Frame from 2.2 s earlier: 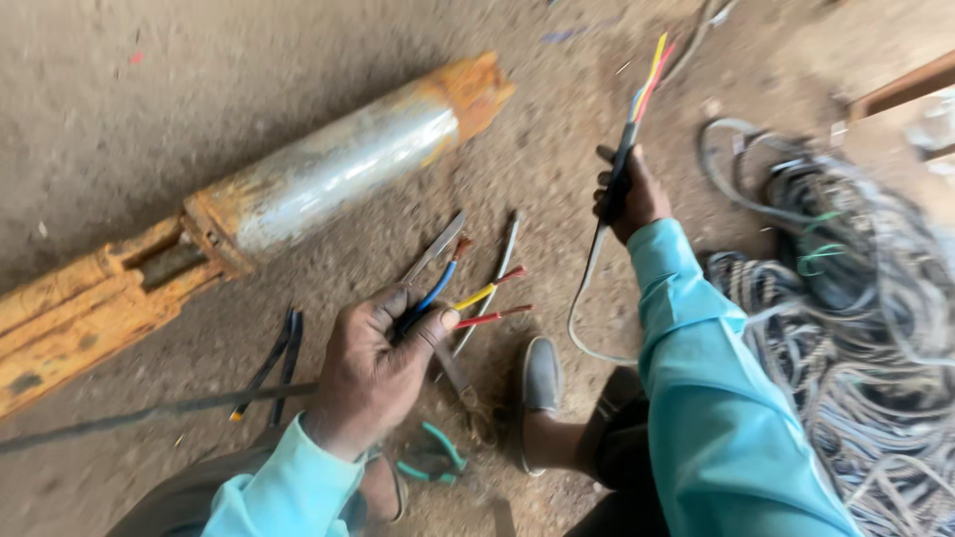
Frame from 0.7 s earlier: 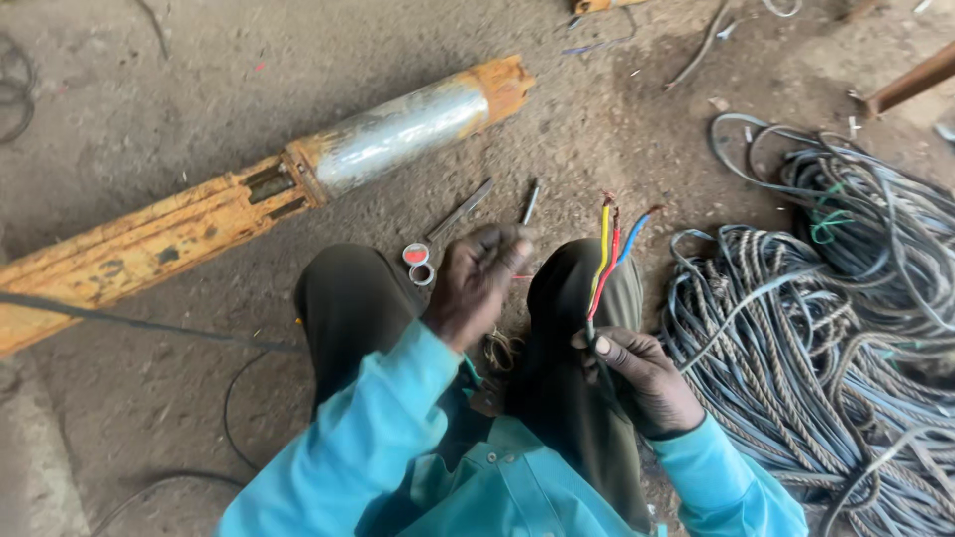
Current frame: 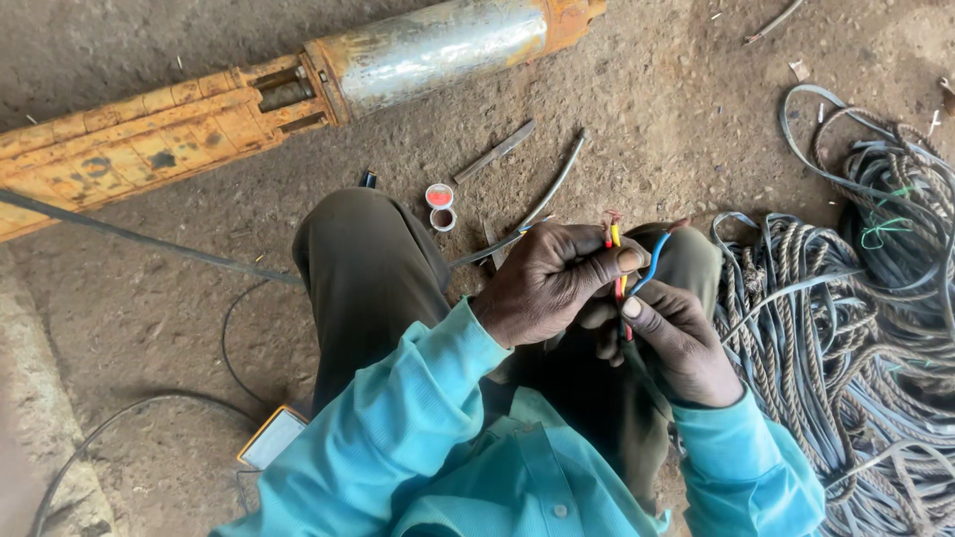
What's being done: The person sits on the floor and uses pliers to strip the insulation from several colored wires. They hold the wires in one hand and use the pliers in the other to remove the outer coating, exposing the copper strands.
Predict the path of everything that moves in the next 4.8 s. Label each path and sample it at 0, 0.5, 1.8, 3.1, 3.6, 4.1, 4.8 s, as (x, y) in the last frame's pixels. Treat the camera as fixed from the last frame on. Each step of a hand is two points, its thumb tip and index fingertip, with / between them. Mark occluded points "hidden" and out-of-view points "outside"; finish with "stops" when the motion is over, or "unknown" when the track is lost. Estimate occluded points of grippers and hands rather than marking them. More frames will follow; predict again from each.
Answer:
green-handled cutting pliers: hidden hidden (431, 331) (555, 299) (571, 309) (577, 304) (581, 298)
flat cable with long red, yellow and blue wire ends: (624, 298) (626, 287) (677, 263) (701, 292) (689, 296) (679, 299) (670, 300)
left hand: (631, 263)/(642, 267) (580, 214)/(594, 217) (475, 325)/(471, 320) (572, 327)/(585, 328) (590, 329)/(585, 295) (597, 320)/(592, 268) (595, 316)/(590, 270)
right hand: (634, 308)/(601, 300) (631, 300)/(620, 283) (681, 264)/(665, 269) (679, 281)/(674, 282) (660, 279)/(658, 283) (651, 282)/(648, 280) (642, 283)/(641, 280)

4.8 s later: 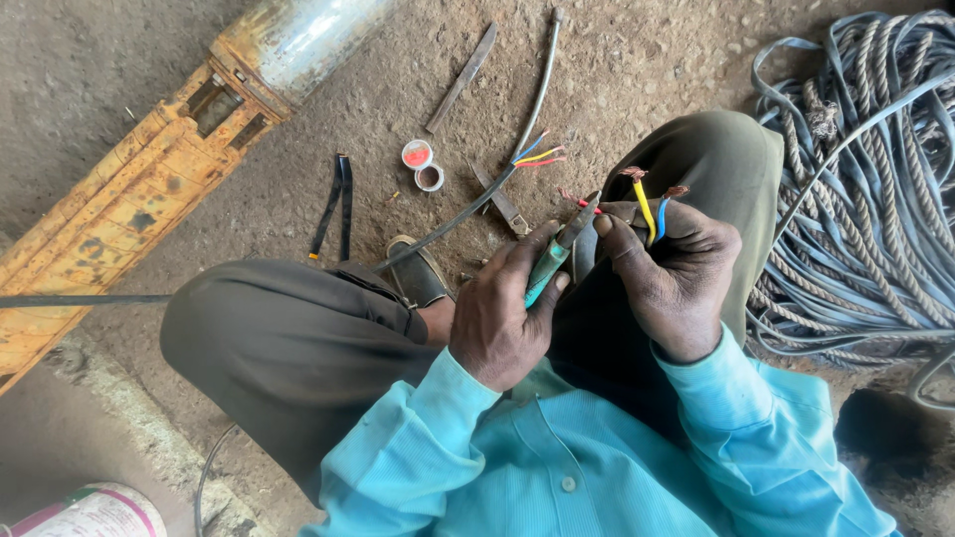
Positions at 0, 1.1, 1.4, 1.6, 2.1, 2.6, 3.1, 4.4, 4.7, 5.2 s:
green-handled cutting pliers: (558, 251) (546, 246) (554, 248) (558, 250) (559, 242) (622, 280) (779, 323) (803, 341) (786, 333) (742, 303)
flat cable with long red, yellow and blue wire ends: (649, 236) (631, 215) (627, 245) (628, 234) (619, 231) (729, 240) outside outside (951, 419) (881, 313)
left hand: (562, 276)/(548, 223) (566, 265)/(542, 271) (562, 268)/(544, 241) (567, 266)/(548, 236) (560, 259)/(544, 209) (678, 335)/(683, 325) (837, 396)/(809, 379) (846, 413)/(819, 394) (832, 399)/(802, 386) (784, 366)/(779, 356)
right hand: (609, 223)/(609, 220) (618, 223)/(596, 215) (594, 258)/(609, 197) (602, 255)/(615, 196) (601, 246)/(600, 204) (717, 237)/(689, 210) outside outside outside outside

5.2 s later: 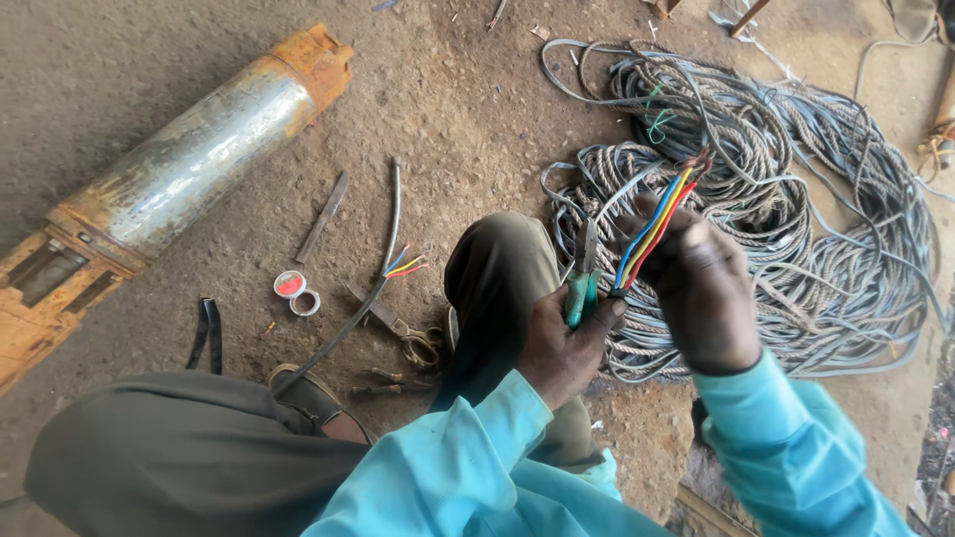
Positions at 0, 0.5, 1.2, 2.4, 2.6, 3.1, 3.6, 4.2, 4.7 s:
green-handled cutting pliers: (582, 283) (550, 273) (528, 275) (452, 341) (454, 345) (454, 342) (453, 341) (452, 344) (436, 312)
flat cable with long red, yellow and blue wire ends: (642, 248) (598, 224) (525, 217) (506, 266) (507, 267) (504, 268) (503, 269) (503, 271) (498, 264)
left hand: (621, 306)/(618, 311) (588, 293)/(596, 294) (558, 287)/(569, 294) (469, 348)/(446, 330) (474, 354)/(460, 353) (475, 349)/(458, 348) (475, 349)/(455, 343) (473, 348)/(449, 350) (440, 319)/(425, 294)
right hand: (702, 222)/(649, 199) (606, 213)/(609, 180) (525, 228)/(533, 211) (486, 296)/(479, 282) (482, 294)/(476, 282) stops

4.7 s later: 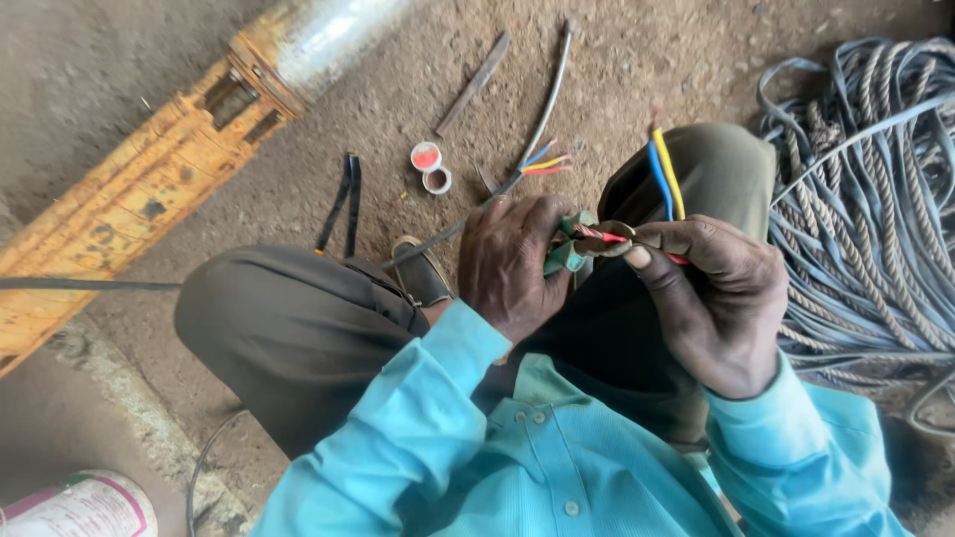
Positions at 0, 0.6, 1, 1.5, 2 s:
green-handled cutting pliers: (571, 242) (570, 237) (559, 289) (558, 240) (561, 238)
flat cable with long red, yellow and blue wire ends: (676, 221) (684, 251) (681, 235) (641, 227) (623, 243)
left hand: (573, 250)/(566, 217) (565, 243)/(554, 202) (582, 330)/(546, 330) (555, 241)/(547, 198) (562, 230)/(545, 185)
right hand: (630, 248)/(638, 242) (645, 258)/(646, 254) (621, 261)/(615, 240) (628, 266)/(630, 258) (633, 269)/(627, 269)

